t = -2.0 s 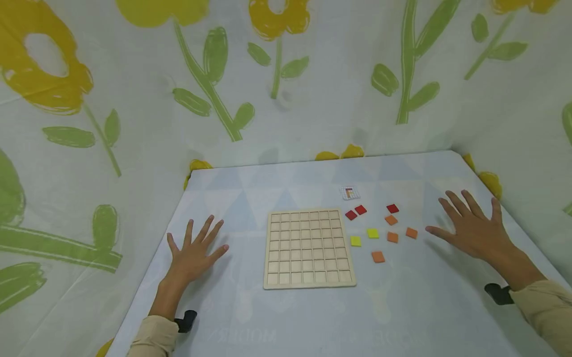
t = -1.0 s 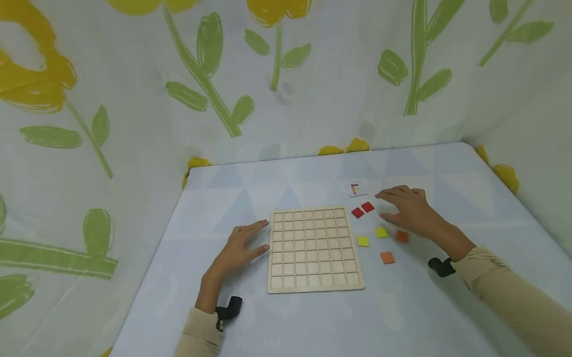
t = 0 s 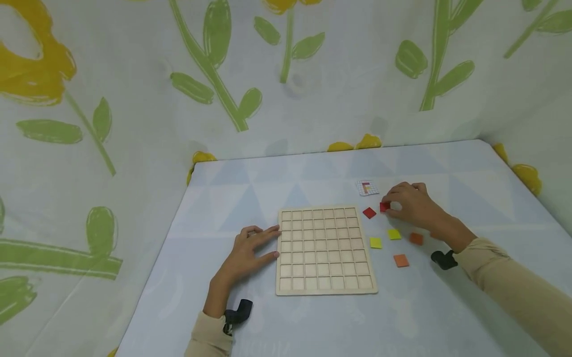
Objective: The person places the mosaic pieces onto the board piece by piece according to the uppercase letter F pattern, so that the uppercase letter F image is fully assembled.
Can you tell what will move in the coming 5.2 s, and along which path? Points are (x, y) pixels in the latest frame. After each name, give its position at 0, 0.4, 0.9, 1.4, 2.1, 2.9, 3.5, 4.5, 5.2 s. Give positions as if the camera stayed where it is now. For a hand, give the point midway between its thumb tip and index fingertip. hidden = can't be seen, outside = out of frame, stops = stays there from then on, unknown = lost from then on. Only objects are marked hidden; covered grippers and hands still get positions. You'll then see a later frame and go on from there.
red square tile: (384, 206) (367, 211) (339, 214) (318, 218) (307, 221) stops
red square tile: (369, 213) (369, 213) (369, 213) (369, 213) (369, 213) (369, 213) (369, 213) (370, 210) (349, 212)
right hand: (384, 210) (368, 213) (339, 218) (318, 222) (304, 226) (319, 218) (366, 211) (370, 212) (351, 215)

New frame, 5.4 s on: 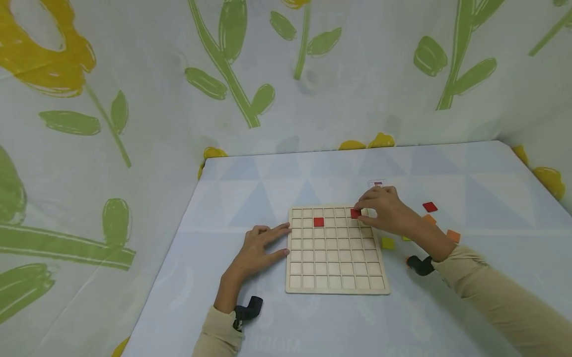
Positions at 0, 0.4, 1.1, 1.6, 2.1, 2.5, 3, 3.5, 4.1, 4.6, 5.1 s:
red square tile: (355, 213) (341, 216) (330, 221) stops
red square tile: (430, 206) (430, 206) (430, 206) (430, 206) (430, 206) (430, 206) (430, 206) (430, 206) (421, 205) (402, 209) (381, 213)
right hand: (357, 217) (342, 221) (330, 224) (330, 224) (366, 214) (400, 207) (426, 206) (431, 209) (422, 209) (403, 212) (381, 217)

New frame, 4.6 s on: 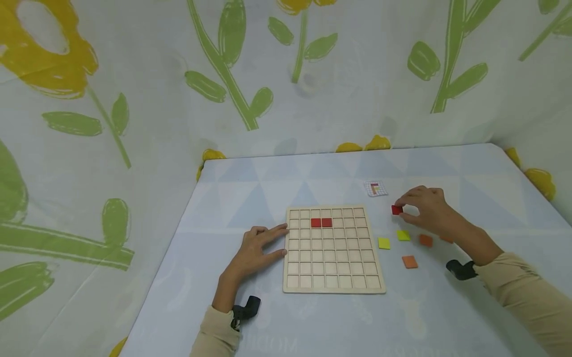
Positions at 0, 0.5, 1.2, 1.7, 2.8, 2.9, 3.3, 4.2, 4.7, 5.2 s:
red square tile: (397, 209) (376, 213) (356, 216) (344, 219) (337, 221) stops
right hand: (398, 213) (377, 217) (357, 219) (345, 223) (337, 224) (338, 224) (349, 221) (406, 221) (423, 221) (420, 222)

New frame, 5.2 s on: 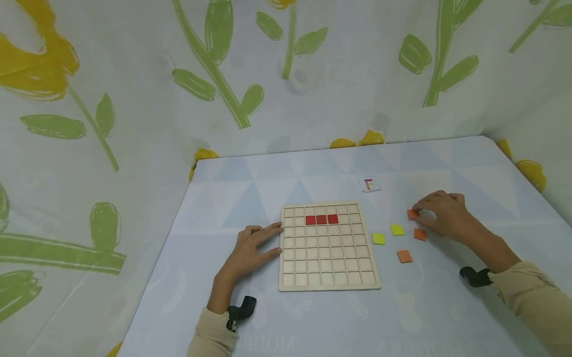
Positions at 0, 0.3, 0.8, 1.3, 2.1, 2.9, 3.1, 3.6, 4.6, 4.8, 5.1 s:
orange square tile: (412, 214) (402, 213) (382, 214) (362, 219) (336, 224) (316, 228) (314, 229) stops
right hand: (413, 217) (405, 217) (384, 219) (364, 223) (336, 227) (314, 232) (313, 232) (310, 235) (363, 228) (373, 228) (387, 229)

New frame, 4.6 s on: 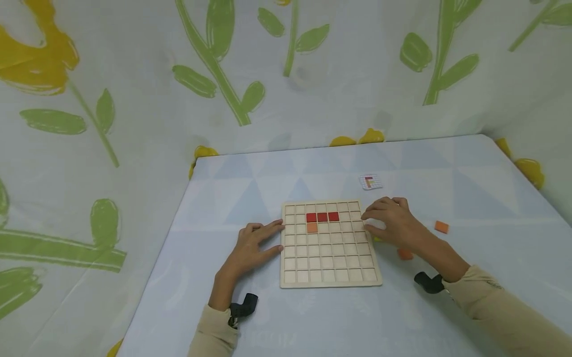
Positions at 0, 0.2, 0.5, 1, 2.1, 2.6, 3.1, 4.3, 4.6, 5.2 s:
orange square tile: (419, 232) (419, 232) (419, 232) (419, 232) (414, 230) (402, 228) (391, 228) (360, 231) (352, 233) (335, 235)
right hand: (363, 225) (374, 225) (388, 226) (411, 231) (413, 235) (403, 232) (391, 233) (358, 235) (350, 237) (333, 241)

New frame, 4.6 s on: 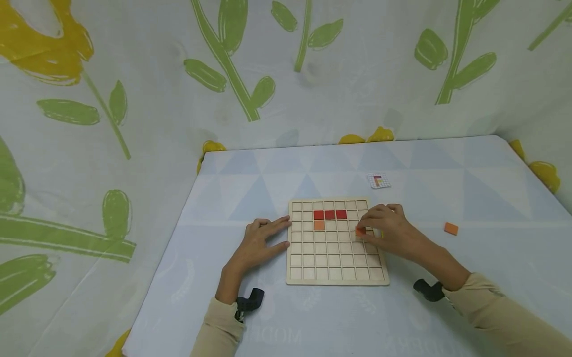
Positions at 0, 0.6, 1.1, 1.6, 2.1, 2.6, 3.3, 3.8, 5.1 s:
orange square tile: (360, 232) (343, 234) (331, 234) (322, 235) stops
right hand: (358, 236) (340, 239) (328, 239) (319, 239) (317, 240) (324, 239) (364, 235) (396, 232) (452, 233)

